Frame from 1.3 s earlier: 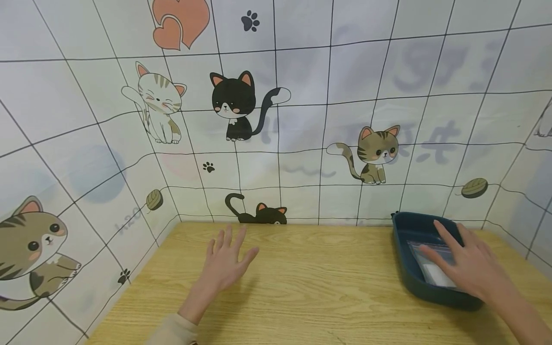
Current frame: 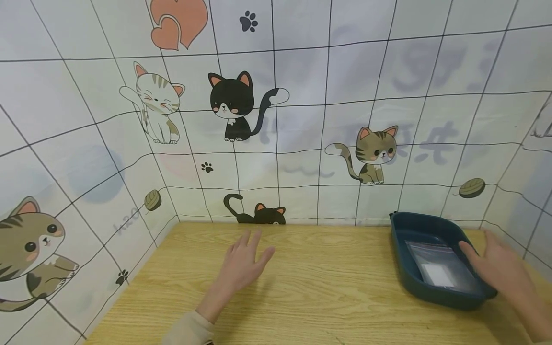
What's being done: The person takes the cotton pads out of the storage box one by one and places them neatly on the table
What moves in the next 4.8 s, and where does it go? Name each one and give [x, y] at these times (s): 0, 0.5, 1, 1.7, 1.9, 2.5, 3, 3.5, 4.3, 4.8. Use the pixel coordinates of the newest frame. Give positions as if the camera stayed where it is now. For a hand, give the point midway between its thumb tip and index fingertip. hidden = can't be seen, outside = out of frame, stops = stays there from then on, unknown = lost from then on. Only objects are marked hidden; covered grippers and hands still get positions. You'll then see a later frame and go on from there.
dark blue plastic storage box: [438, 260] [438, 260] [438, 259] [422, 259] [415, 259] [402, 259] [393, 261] [385, 261] [379, 261] [378, 261]
left hand: [269, 238] [279, 238] [284, 237] [292, 237] [294, 236] [303, 234] [310, 231] [324, 233] [346, 240] [358, 245]
right hand: [480, 235] [481, 241] [481, 245] [459, 244] [451, 244] [439, 245] [430, 247] [422, 248] [416, 250] [413, 250]

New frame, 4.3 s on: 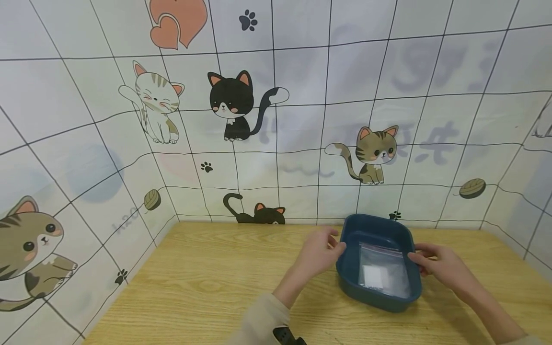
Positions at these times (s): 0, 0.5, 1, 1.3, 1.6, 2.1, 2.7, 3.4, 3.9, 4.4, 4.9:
left hand: [346, 241] [357, 245] [368, 252] [370, 254] [370, 256] [370, 257] [367, 257] [370, 258] [372, 258] [372, 255] [371, 252]

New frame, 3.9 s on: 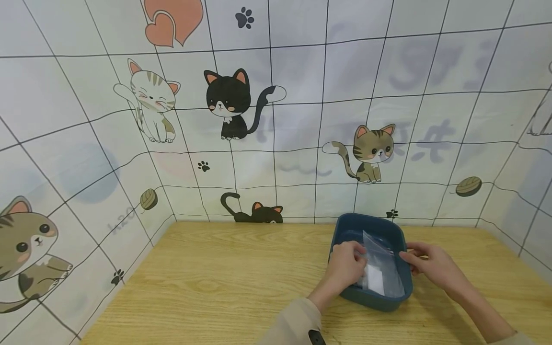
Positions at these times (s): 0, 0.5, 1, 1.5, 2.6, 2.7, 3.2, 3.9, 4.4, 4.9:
dark blue plastic storage box: [371, 262] [371, 261] [372, 261] [376, 261] [386, 262] [387, 262] [394, 261] [399, 262] stops
clear zip bag with white cotton pad: [380, 265] [381, 261] [380, 258] [374, 253] [355, 239] [354, 239] [344, 234] [333, 233] [330, 237] [327, 245]
left hand: [369, 256] [369, 254] [368, 251] [362, 246] [343, 230] [342, 231] [332, 228] [323, 228] [321, 232] [322, 239]
right hand: [407, 249] [407, 249] [408, 249] [411, 249] [422, 248] [424, 248] [429, 248] [435, 247] stops

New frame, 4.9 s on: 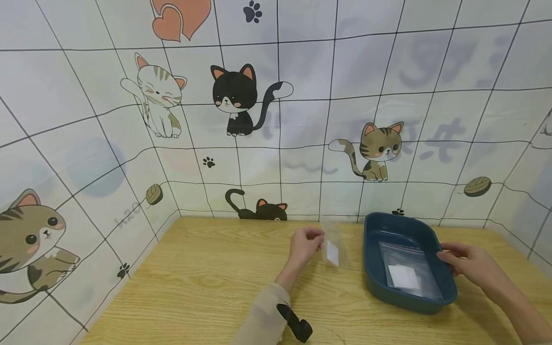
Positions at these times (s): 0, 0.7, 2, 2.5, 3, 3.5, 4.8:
left hand: [327, 237] [323, 240] [323, 235] [334, 231] [345, 230] [356, 233] [383, 246]

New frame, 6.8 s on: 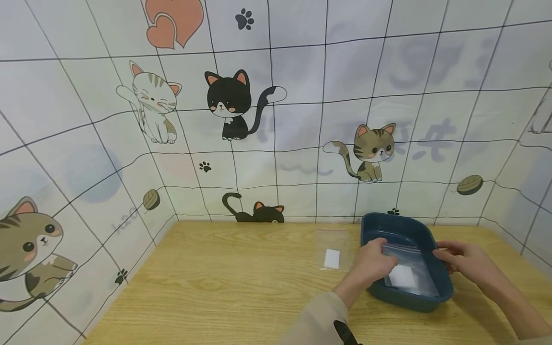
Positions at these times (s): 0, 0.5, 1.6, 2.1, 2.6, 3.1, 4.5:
clear zip bag with white cotton pad: [407, 269] [406, 268] [408, 264] [412, 264] [415, 263] [415, 259] [401, 253]
left hand: [397, 251] [396, 252] [399, 255] [401, 258] [402, 259] [403, 253] [386, 247]

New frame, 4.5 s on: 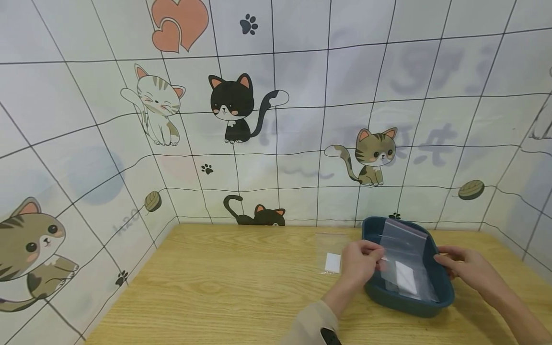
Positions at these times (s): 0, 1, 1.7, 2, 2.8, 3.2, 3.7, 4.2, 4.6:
clear zip bag with white cotton pad: [403, 258] [374, 248] [359, 241] [351, 238] [325, 235] [314, 236] [306, 240] [300, 247] [298, 249]
left hand: [387, 251] [359, 242] [344, 234] [337, 231] [312, 229] [303, 231] [296, 234] [289, 240] [286, 244]

